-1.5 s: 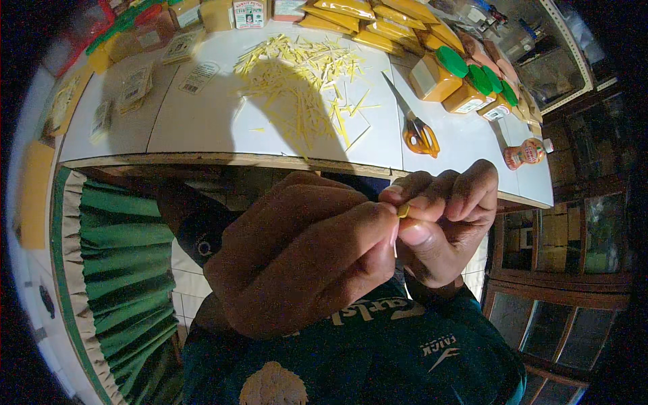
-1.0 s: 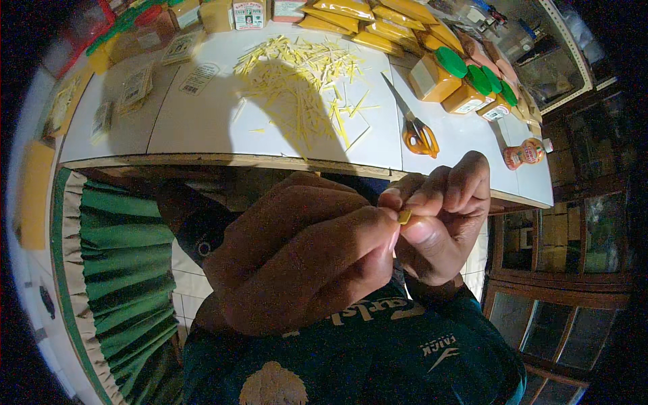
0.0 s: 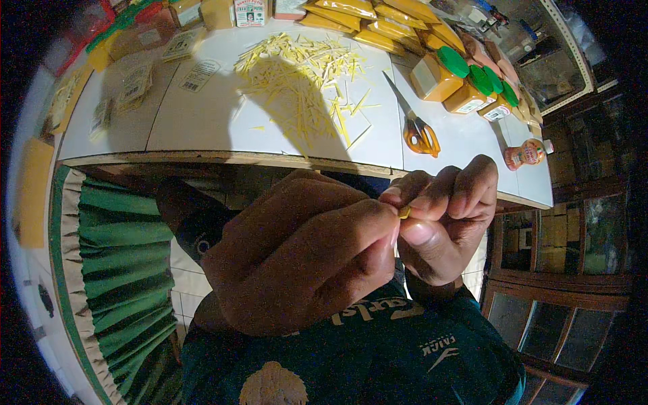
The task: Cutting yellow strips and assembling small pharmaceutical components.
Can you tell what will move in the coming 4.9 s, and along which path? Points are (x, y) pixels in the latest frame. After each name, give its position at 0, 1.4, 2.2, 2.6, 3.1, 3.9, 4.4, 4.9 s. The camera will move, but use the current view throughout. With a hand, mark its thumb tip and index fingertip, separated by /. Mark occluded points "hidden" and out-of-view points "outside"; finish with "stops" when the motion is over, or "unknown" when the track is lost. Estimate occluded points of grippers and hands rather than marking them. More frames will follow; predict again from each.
small yellow strip: (404, 212) (405, 230) (420, 243) (434, 245) (435, 238) (433, 239) (426, 235) (418, 226)
left hand: (365, 221)/(382, 218) (375, 231)/(382, 221) (402, 253)/(406, 229) (402, 249)/(420, 239) (402, 236)/(424, 231) (404, 237)/(433, 234) (393, 232)/(417, 235) (395, 229)/(399, 218)
right hand: (413, 230)/(461, 199) (456, 194)/(460, 163) (475, 238)/(480, 181) (441, 244)/(498, 223) (432, 232)/(498, 236) (427, 241)/(489, 234) (423, 233)/(481, 228) (412, 232)/(475, 226)

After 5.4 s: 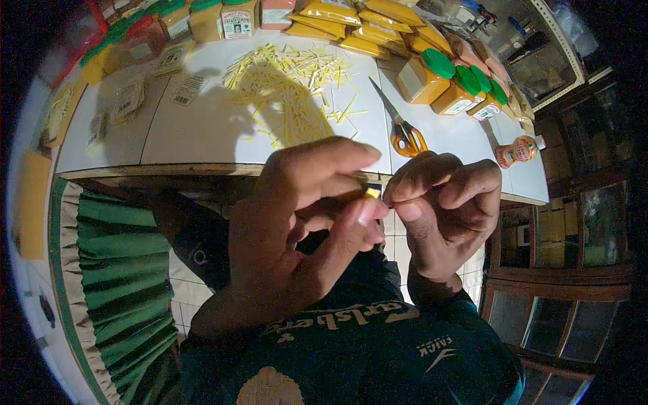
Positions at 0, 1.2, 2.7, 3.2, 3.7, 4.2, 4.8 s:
small yellow strip: (373, 193) hidden (369, 246) (339, 257) (280, 297) (286, 273) (283, 261)
left hand: (363, 209)/(369, 192) (355, 212)/(365, 185) (368, 228)/(377, 205) (334, 213)/(358, 249) (298, 226)/(289, 300) (295, 215)/(294, 266) (289, 228)/(313, 252)
right hand: (397, 207)/(445, 191) (379, 207)/(443, 199) (421, 251)/(468, 186) (398, 250)/(357, 184) (319, 240)/(282, 228) (301, 229)/(271, 220) (338, 246)/(302, 236)

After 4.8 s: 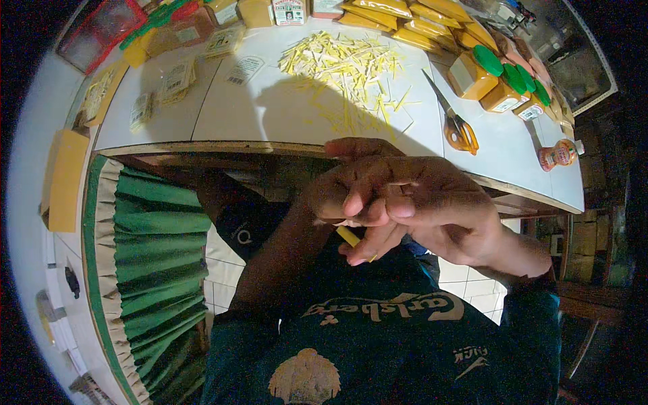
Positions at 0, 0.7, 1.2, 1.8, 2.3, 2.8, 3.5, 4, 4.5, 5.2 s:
small yellow strip: (349, 237) (350, 240) (378, 209) (418, 162) hidden hidden hidden (385, 148) (375, 154) (383, 196)
left hand: (360, 204)/(378, 230) (383, 218)/(377, 242) (408, 206)/(396, 216) (403, 169)/(398, 157) (391, 172)/(400, 158) (374, 160)/(387, 145) (379, 142)/(365, 111) (375, 123)/(367, 98) (374, 119)/(370, 105) (384, 161)/(374, 140)
right hand: (406, 224)/(375, 211) (391, 216)/(357, 210) (426, 96)/(427, 99) (434, 193)/(451, 168) (424, 190)/(440, 173) (418, 169)/(435, 151) (393, 160)/(415, 128) (385, 123)/(393, 116) (417, 130)/(404, 120) (463, 129)/(428, 134)

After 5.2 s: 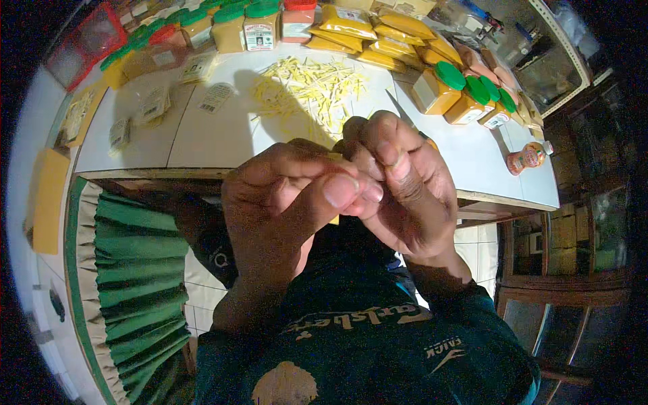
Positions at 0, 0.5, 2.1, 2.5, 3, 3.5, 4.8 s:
small yellow strip: (335, 220) (337, 239) hidden hidden hidden hidden (328, 144)
left hand: (335, 189)/(325, 171) (341, 217)/(325, 187) (324, 153)/(312, 138) (326, 151)/(322, 140) (322, 157)/(324, 149) (340, 172)/(333, 155) (348, 161)/(336, 114)
right hand: (408, 153)/(376, 160) (436, 155)/(399, 155) (344, 168)/(347, 155) (335, 173)/(349, 154) (331, 185)/(356, 162) (337, 198)/(360, 171) (387, 139)/(352, 133)

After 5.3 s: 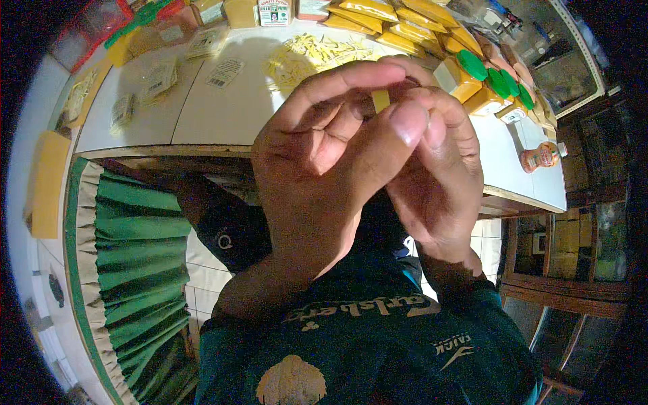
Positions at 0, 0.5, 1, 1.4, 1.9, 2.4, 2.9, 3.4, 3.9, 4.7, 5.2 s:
small yellow strip: (381, 100) (393, 105) (401, 104) (401, 107) (393, 100) (272, 59) hidden hidden hidden hidden hidden
thin yellow and white strip: hidden (419, 90) hidden hidden hidden hidden (385, 86) (415, 125) (416, 116) hidden hidden
left hand: (383, 125)/(386, 67) (388, 138)/(405, 77) (399, 129)/(415, 74) (389, 128)/(403, 73) (384, 120)/(400, 70) (284, 79)/(275, 50) (330, 70)/(324, 69) (393, 110)/(395, 88) (391, 110)/(394, 93) (372, 108)/(385, 89) (363, 119)/(372, 110)
right hand: (436, 131)/(400, 93) (417, 145)/(405, 116) (433, 149)/(409, 105) (424, 155)/(411, 113) (412, 131)/(398, 101) (420, 89)/(403, 60) (407, 60)/(383, 76) (453, 102)/(409, 100) (442, 109)/(410, 104) (406, 118)/(406, 108) (402, 129)/(405, 118)

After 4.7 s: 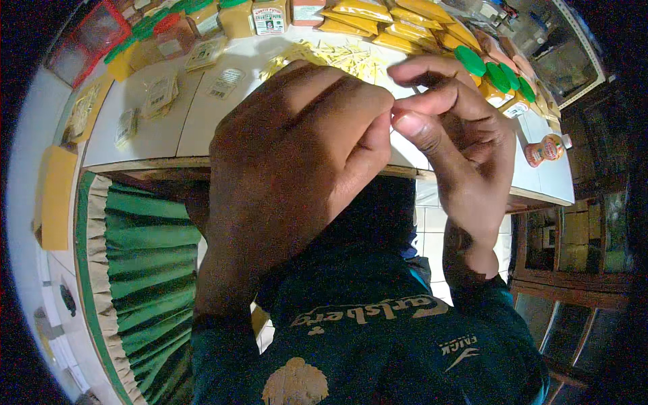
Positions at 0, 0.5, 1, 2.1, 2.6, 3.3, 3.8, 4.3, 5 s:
left hand: (364, 115)/(374, 96) (357, 126)/(366, 116) (376, 139)/(389, 153) (372, 143)/(367, 127) (344, 134)/(340, 118) (343, 130)/(349, 119) (372, 127)/(368, 101) (356, 110)/(359, 106) (367, 122)/(361, 123)
right hand: (399, 122)/(398, 113) (399, 133)/(401, 122) (415, 147)/(397, 116) (392, 164)/(410, 142) (383, 146)/(396, 131) (371, 137)/(391, 121) (378, 147)/(400, 115) (382, 116)/(384, 111) (414, 162)/(405, 108)

